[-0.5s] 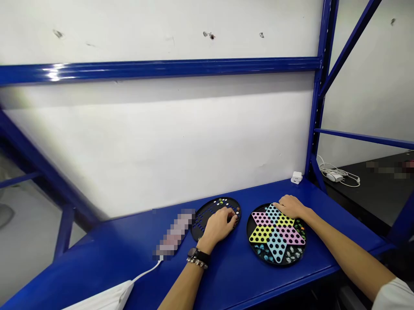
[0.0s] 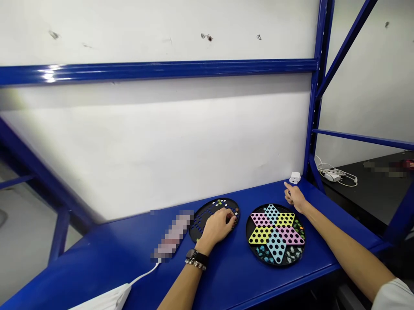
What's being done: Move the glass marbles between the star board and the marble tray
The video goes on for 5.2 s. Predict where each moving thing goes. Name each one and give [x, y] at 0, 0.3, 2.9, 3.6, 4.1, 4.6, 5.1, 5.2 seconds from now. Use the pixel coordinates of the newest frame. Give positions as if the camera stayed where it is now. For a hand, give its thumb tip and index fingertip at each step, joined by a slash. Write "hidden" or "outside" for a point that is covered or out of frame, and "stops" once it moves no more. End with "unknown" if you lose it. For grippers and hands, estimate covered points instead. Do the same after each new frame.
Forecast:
round star-pattern Chinese checkers board: [276, 234] [276, 234] [267, 220] stops
left hand: [233, 217]/[232, 220] [232, 215]/[232, 218] [258, 245]/[259, 233] [249, 211]/[245, 212] [248, 213]/[247, 214] [250, 212]/[247, 221] stops
right hand: [284, 182]/[293, 197] [295, 183]/[297, 191] [274, 196]/[276, 199] [278, 198]/[283, 201] stops

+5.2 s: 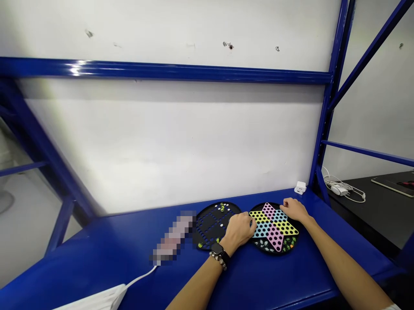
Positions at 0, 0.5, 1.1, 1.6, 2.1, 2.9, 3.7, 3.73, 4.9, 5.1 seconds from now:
round star-pattern Chinese checkers board: [272, 227] [272, 227] [271, 227] [271, 227] [271, 228] [271, 228] [267, 221] [267, 221] [267, 225] [266, 225]
left hand: [253, 218]/[250, 227] [255, 221]/[251, 229] [228, 213]/[223, 218] [251, 222]/[250, 222] [255, 224]/[251, 231] [249, 217]/[245, 224] [251, 224]/[245, 217] [251, 224]/[245, 217] [246, 219]/[245, 221] [247, 219]/[244, 226]
right hand: [283, 206]/[287, 210] [282, 206]/[286, 210] [282, 206]/[286, 210] [281, 206]/[286, 210] [281, 206]/[285, 210] [280, 206]/[285, 210] [287, 218]/[297, 225] [286, 216]/[296, 223] [286, 214]/[293, 213] [286, 214]/[293, 213]

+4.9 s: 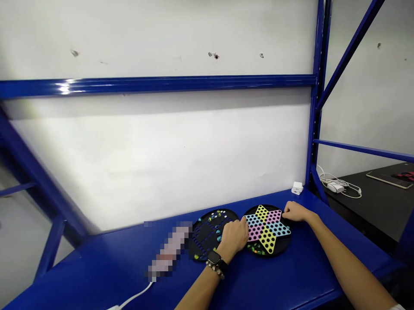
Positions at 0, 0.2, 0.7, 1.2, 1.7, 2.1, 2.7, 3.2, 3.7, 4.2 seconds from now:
left hand: [245, 225]/[244, 227] [245, 225]/[244, 232] [245, 222]/[241, 232] [247, 224]/[242, 233] [245, 224]/[241, 234] [239, 216]/[237, 229] [234, 223]/[234, 223] [240, 232]/[240, 236] [220, 223]/[220, 223] [242, 232]/[242, 230]
right hand: [286, 216]/[292, 215] [286, 216]/[292, 215] [286, 215]/[292, 216] [285, 216]/[292, 217] [285, 216]/[292, 216] [285, 216]/[291, 217] [285, 217]/[291, 216] [284, 216]/[290, 216] [283, 215]/[288, 219] [285, 207]/[288, 214]

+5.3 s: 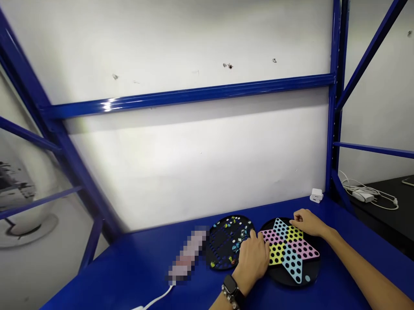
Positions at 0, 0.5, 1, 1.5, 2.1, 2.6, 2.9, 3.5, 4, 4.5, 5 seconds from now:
left hand: [266, 243]/[263, 245] [268, 241]/[263, 252] [266, 235]/[262, 247] [244, 229]/[240, 229] [246, 239]/[244, 240] [259, 250]/[260, 247] [257, 244]/[258, 249] [259, 241]/[257, 245] [231, 234]/[232, 234] [228, 225]/[231, 219] [271, 249]/[268, 229]
right hand: [291, 221]/[302, 224] [291, 223]/[301, 226] [292, 223]/[302, 226] [292, 223]/[302, 225] [292, 223]/[301, 226] [291, 223]/[301, 226] [291, 223]/[301, 226] [290, 223]/[300, 227] [291, 224]/[301, 226] [291, 222]/[299, 227] [285, 227]/[283, 215]

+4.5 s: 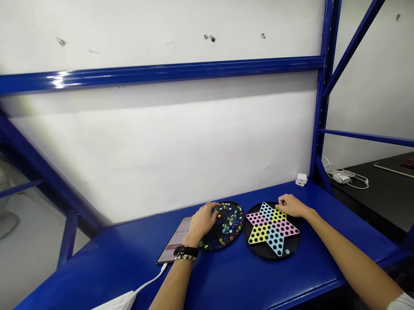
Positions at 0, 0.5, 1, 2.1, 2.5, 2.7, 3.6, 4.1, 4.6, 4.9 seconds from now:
left hand: [217, 211]/[220, 207] [258, 230]/[256, 213] [252, 224]/[251, 211] [232, 223]/[234, 219] [243, 215]/[244, 214] [252, 219]/[252, 216] [233, 215]/[241, 209] [234, 213]/[238, 210] [239, 209]/[241, 209] [250, 219]/[251, 217]
right hand: [277, 206]/[284, 209] [271, 210]/[270, 200] [271, 210]/[271, 200] [273, 207]/[274, 206] stops

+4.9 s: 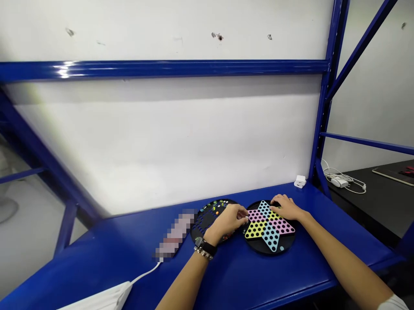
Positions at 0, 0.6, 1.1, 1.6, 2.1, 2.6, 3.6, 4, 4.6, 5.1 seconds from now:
left hand: [248, 217]/[248, 216] [245, 204]/[247, 210] [209, 205]/[210, 208] [202, 208]/[206, 199] [202, 214]/[206, 208] [206, 214]/[210, 211] [210, 210]/[212, 207] [236, 209]/[239, 207] [247, 219]/[251, 218] [215, 208]/[220, 204]

